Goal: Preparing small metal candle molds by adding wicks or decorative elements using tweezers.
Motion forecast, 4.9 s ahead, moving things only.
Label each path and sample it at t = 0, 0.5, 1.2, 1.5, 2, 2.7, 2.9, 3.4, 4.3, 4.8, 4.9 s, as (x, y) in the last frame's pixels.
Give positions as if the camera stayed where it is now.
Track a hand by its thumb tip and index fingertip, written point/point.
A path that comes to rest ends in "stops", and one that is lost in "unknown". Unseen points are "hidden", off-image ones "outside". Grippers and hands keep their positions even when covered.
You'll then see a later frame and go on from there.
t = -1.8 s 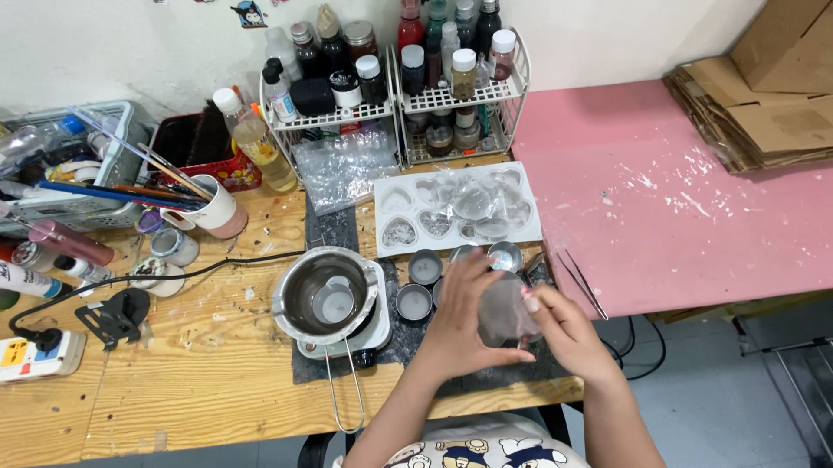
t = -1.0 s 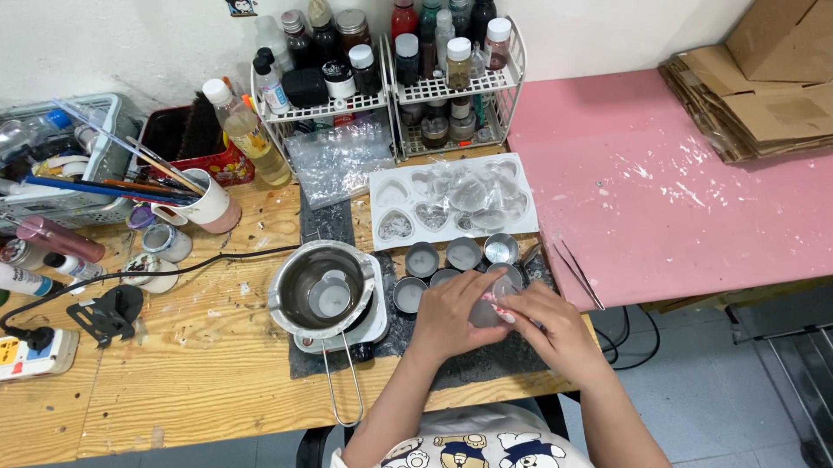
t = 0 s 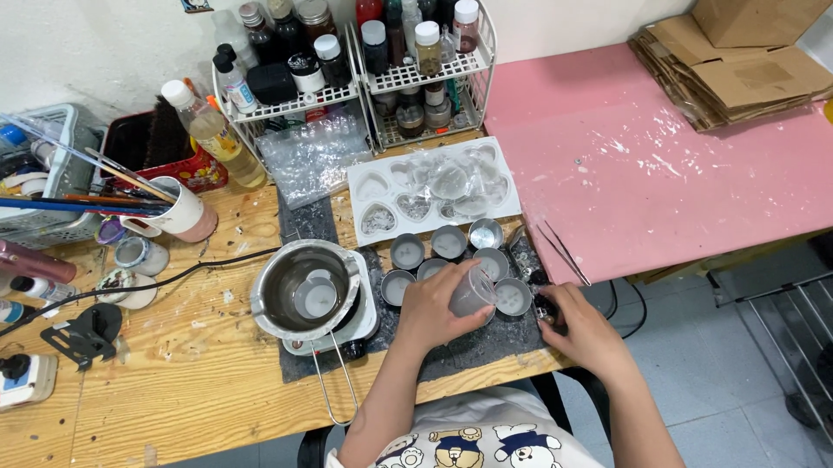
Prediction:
right hand: (540, 326)/(543, 290) (538, 315)/(540, 299) (509, 295)/(496, 280) (554, 293)/(556, 281) (553, 310)/(554, 295) (552, 281)/(549, 258) (542, 292)/(545, 273) (543, 285)/(546, 274) (538, 290)/(537, 272) (534, 279)/(531, 266) (529, 279)/(526, 264)

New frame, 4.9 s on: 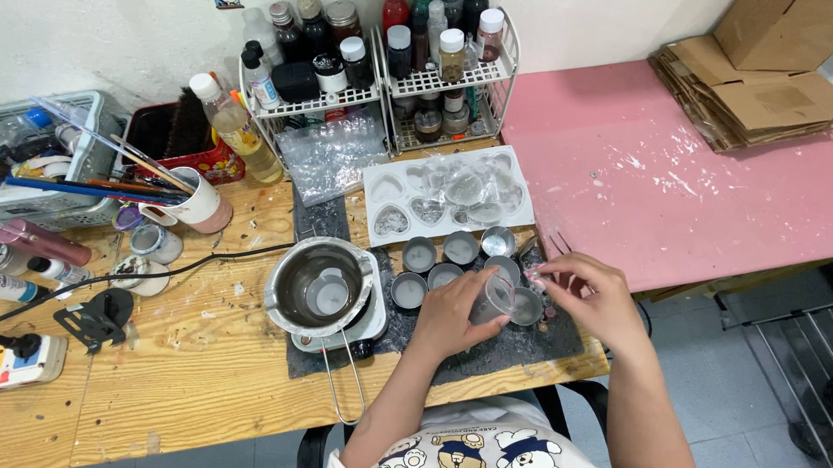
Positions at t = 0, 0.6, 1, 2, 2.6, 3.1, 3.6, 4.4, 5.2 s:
right hand: (544, 286)/(542, 271) (558, 297)/(554, 284) (557, 301)/(551, 284) (561, 257)/(557, 236) (551, 259)/(552, 252) (547, 272)/(544, 253) (548, 326)/(540, 286) (553, 293)/(557, 279) (554, 302)/(555, 290)

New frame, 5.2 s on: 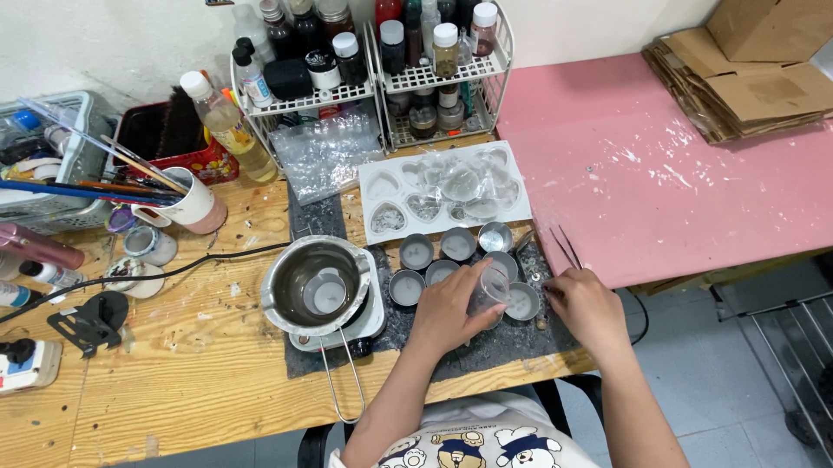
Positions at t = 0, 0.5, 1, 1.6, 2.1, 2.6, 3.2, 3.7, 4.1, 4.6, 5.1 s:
metal tweezers: (566, 248) (566, 248) (572, 259) (574, 316) (561, 312) (554, 314) (564, 318) (573, 321) (576, 322) stops
right hand: (552, 299)/(552, 287) (549, 295)/(549, 284) (571, 277)/(589, 274) (576, 326)/(577, 310) (564, 318)/(575, 319) (561, 317)/(573, 324) (565, 318)/(576, 324) (568, 328)/(581, 334) (570, 332)/(583, 338) stops

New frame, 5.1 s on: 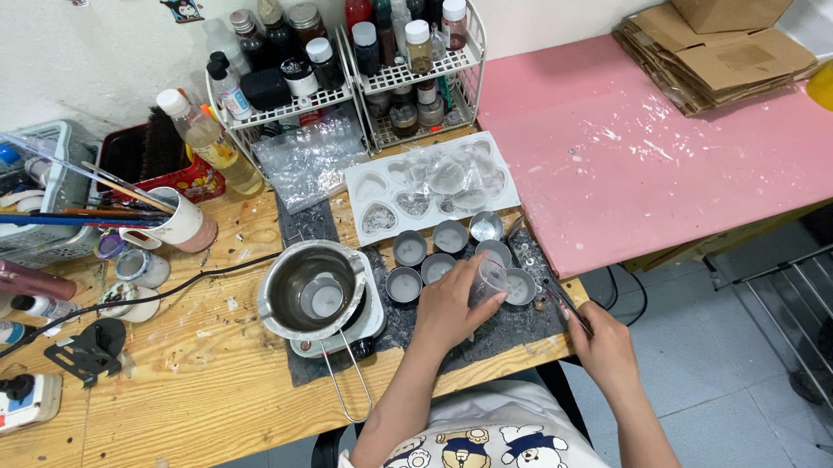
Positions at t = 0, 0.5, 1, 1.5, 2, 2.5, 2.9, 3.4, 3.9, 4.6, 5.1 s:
metal tweezers: (568, 304) (538, 297) (570, 330) (568, 330) (571, 327) (568, 322) (574, 327) (573, 327) (547, 298) (590, 306) (591, 299)
right hand: (568, 316)/(579, 320) (540, 314)/(549, 306) (572, 339)/(582, 339) (567, 338)/(579, 338) (572, 338)/(579, 337) (570, 332)/(578, 333) (576, 337)/(580, 335) (575, 336)/(580, 333) (551, 312)/(560, 305) (585, 315)/(593, 306) (589, 307)/(594, 297)

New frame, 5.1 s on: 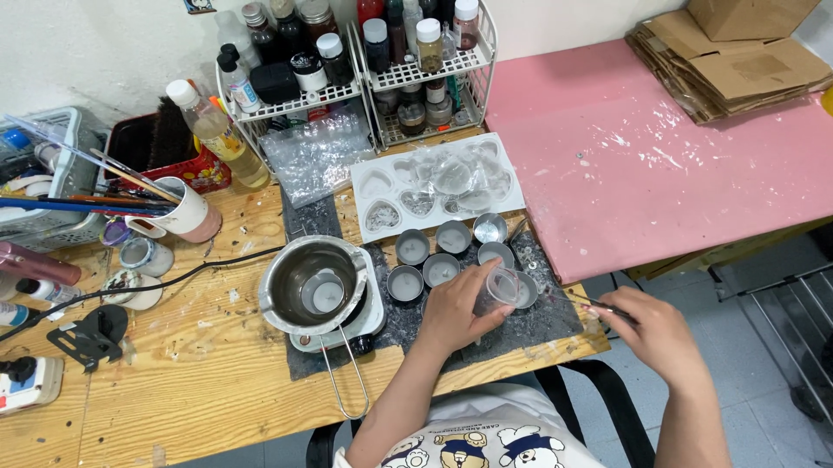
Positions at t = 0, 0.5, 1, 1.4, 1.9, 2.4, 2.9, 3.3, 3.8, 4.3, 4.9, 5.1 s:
small clear zip bag of beads: (497, 290) (497, 292) (496, 288) (496, 288) (501, 294) (499, 291) (497, 290) (495, 289) (496, 289) (500, 294) (470, 259) (468, 247)
metal tweezers: (600, 304) (598, 289) (592, 314) (587, 314) (561, 303) (596, 308) (590, 308) (594, 309) (593, 309) (561, 292) (554, 234) (557, 234)
left hand: (511, 311)/(496, 259) (510, 312)/(495, 260) (510, 309)/(496, 257) (510, 309)/(496, 257) (513, 314)/(499, 260) (511, 312)/(495, 258) (510, 311)/(495, 257) (510, 309)/(495, 257) (511, 309)/(495, 256) (512, 318)/(495, 259) (498, 269)/(464, 243) (494, 245)/(462, 226)
right hand: (597, 312)/(602, 302) (595, 301)/(603, 284) (586, 320)/(598, 324) (587, 321)/(597, 327) (559, 312)/(563, 301) (594, 315)/(602, 315) (589, 313)/(598, 314) (592, 317)/(601, 317) (590, 317)/(598, 318) (565, 307)/(566, 293) (553, 247)/(575, 253) (550, 218)/(553, 217)

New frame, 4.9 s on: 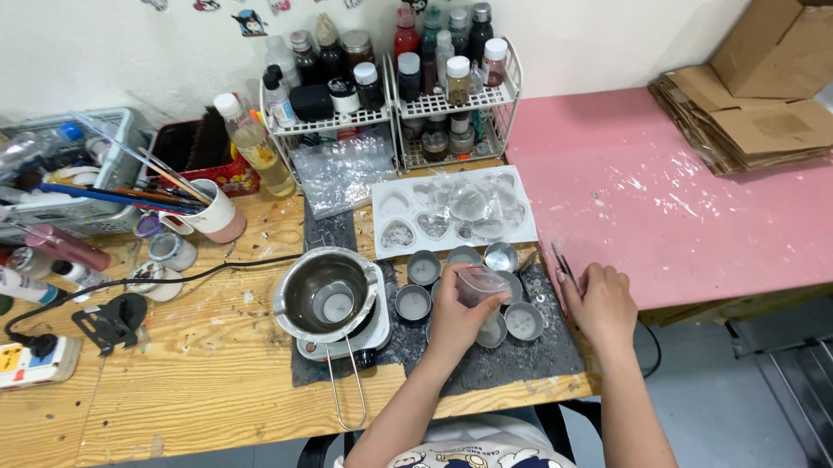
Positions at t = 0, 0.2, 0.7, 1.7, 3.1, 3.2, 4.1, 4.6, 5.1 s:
small clear zip bag of beads: (480, 286) (479, 274) (481, 277) (487, 294) (565, 206) stops
clear plastic bag with a translucent wax piece: (470, 204) (470, 204) (470, 204) (470, 204) (476, 207) (476, 204) (476, 249) (497, 286) (484, 286)
left hand: (507, 298)/(475, 270) (504, 274)/(475, 253) (480, 265)/(476, 252) (485, 271)/(482, 269) (494, 281)/(494, 276) (487, 277)/(486, 270) (466, 261)/(470, 254) (476, 271)/(480, 272) (460, 266)/(466, 276)
right hand: (564, 280)/(587, 288) (562, 252)/(565, 252) (505, 253)/(494, 265) (494, 274)/(492, 274) (491, 201)/(502, 211) (497, 199)/(505, 208) (506, 235)/(499, 228) (490, 259)/(495, 241) (486, 303)/(473, 266)

